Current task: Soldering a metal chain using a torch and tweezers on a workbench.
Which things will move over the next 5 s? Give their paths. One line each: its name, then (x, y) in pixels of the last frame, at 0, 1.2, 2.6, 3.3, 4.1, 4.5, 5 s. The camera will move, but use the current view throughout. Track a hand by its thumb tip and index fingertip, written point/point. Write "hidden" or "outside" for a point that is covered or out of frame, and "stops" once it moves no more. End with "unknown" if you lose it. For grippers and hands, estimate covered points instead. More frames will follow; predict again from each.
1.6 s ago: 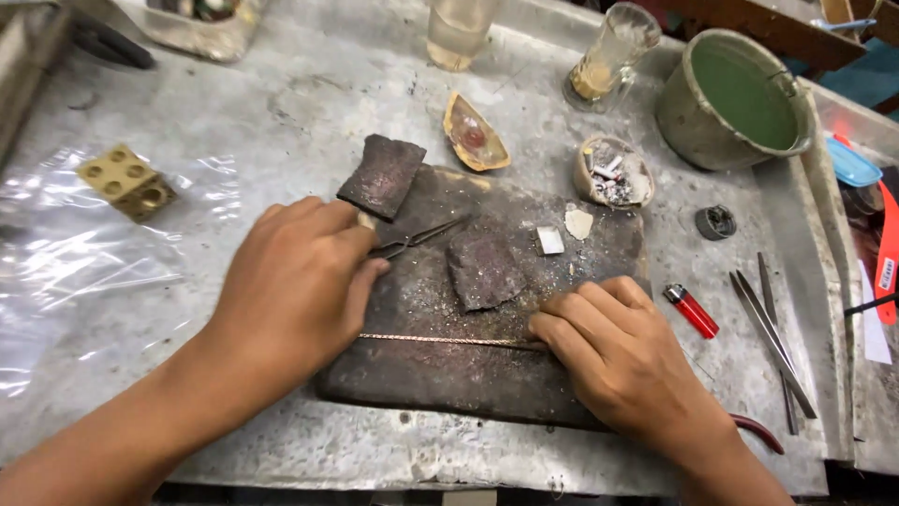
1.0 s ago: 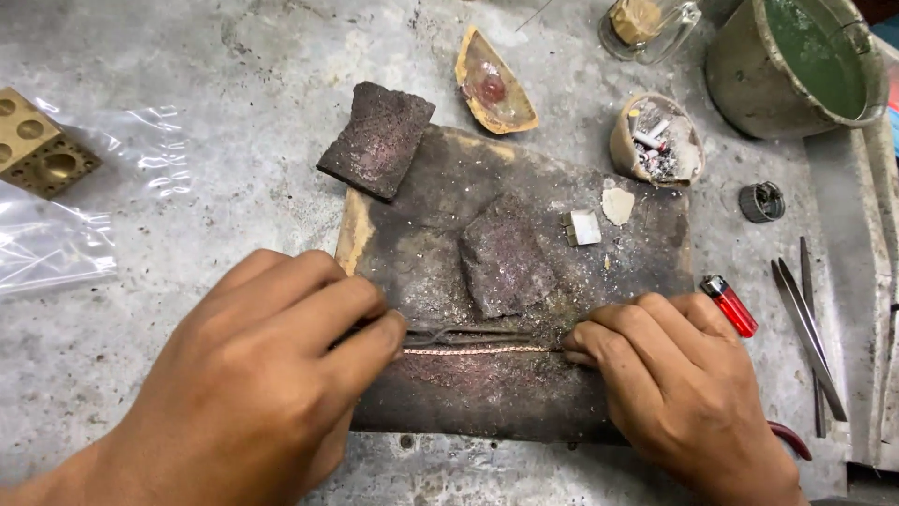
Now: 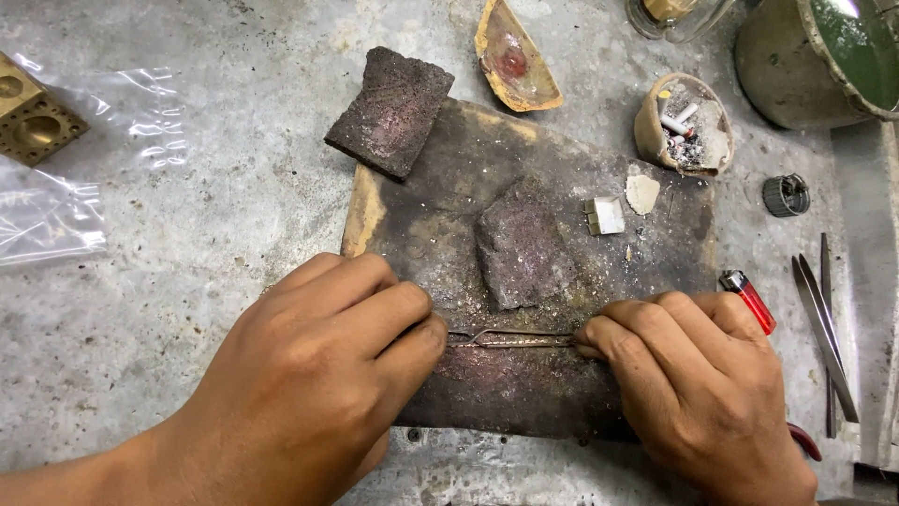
long steel tweezers: (825, 337) (825, 337) (896, 309) (745, 302) (769, 312) stops
left hand: (378, 338)/(404, 362) (443, 362)/(438, 329) (456, 369)/(446, 328) (462, 352)/(440, 332) (457, 343)/(433, 346) stops
right hand: (611, 337)/(589, 330) outside/(867, 337) (895, 307)/(845, 290) (705, 323)/(714, 297) (712, 334)/(733, 314) stops

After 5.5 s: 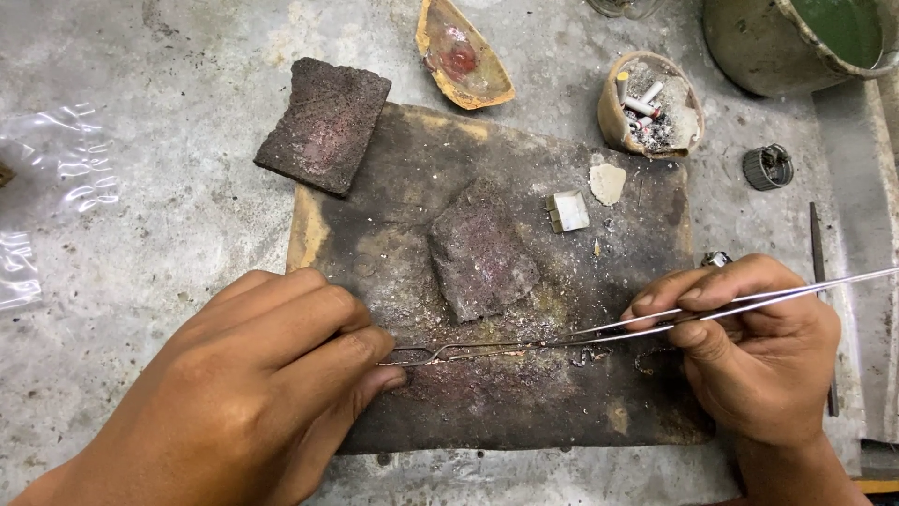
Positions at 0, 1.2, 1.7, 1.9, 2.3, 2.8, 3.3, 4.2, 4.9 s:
long steel tweezers: (737, 305) outside outside outside outside outside outside outside outside
brass soldering torch: hidden outside outside outside hidden hidden (268, 313) (333, 362) (313, 324)
red lighter: (716, 260) (716, 260) (716, 260) (716, 260) (711, 252) (728, 481) (671, 438) (633, 398) (807, 347)
left hand: (392, 366)/(371, 367) outside outside unknown
right hand: (680, 330)/(700, 307) outside outside outside (773, 335)/(780, 339) outside outside/(654, 402) (692, 468)/(673, 393) outside

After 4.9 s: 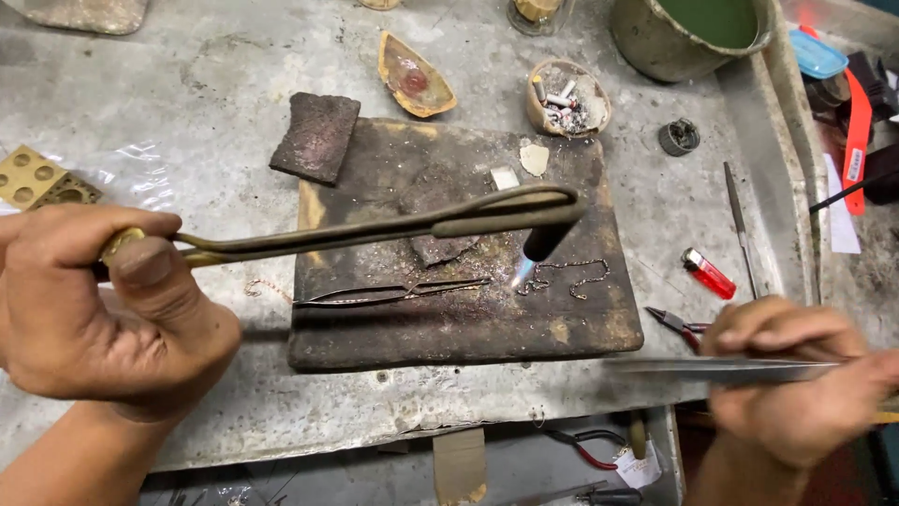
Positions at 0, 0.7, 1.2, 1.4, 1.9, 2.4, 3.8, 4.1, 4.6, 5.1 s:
long steel tweezers: (730, 370) (680, 366) (668, 356) (666, 354) (666, 354) (665, 353) (666, 349) (663, 346) (673, 340) (654, 191)
brass soldering torch: (309, 240) (367, 292) (366, 294) (365, 295) (359, 296) (367, 299) (366, 303) (357, 297) (344, 278) (288, 206)
left hand: (144, 239)/(162, 225) (261, 287)/(237, 261) (261, 290)/(223, 257) (261, 303)/(220, 259) (225, 282)/(211, 264) (257, 291)/(225, 263) (227, 286)/(209, 261) (197, 287)/(201, 264) (175, 269)/(195, 255) (82, 220)/(114, 231)
right hand: outside/(765, 350) (657, 363)/(677, 355) (649, 356)/(671, 349) (651, 355)/(671, 348) (647, 355)/(672, 347) (647, 353)/(671, 346) (651, 348)/(673, 342) (647, 345)/(671, 338) (662, 340)/(682, 336) (612, 182)/(637, 180)

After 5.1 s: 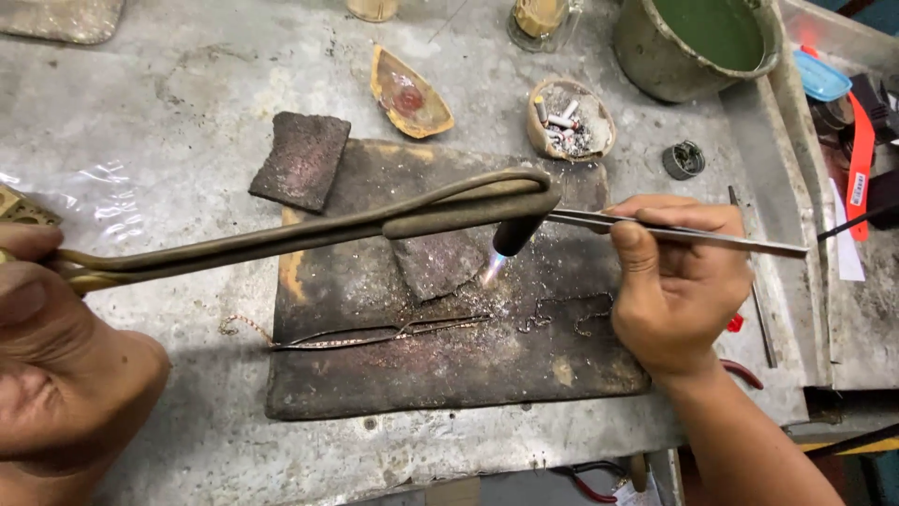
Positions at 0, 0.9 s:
brass soldering torch: (267, 243) (285, 243)
left hand: (13, 274)/(61, 277) (52, 262)/(79, 297)

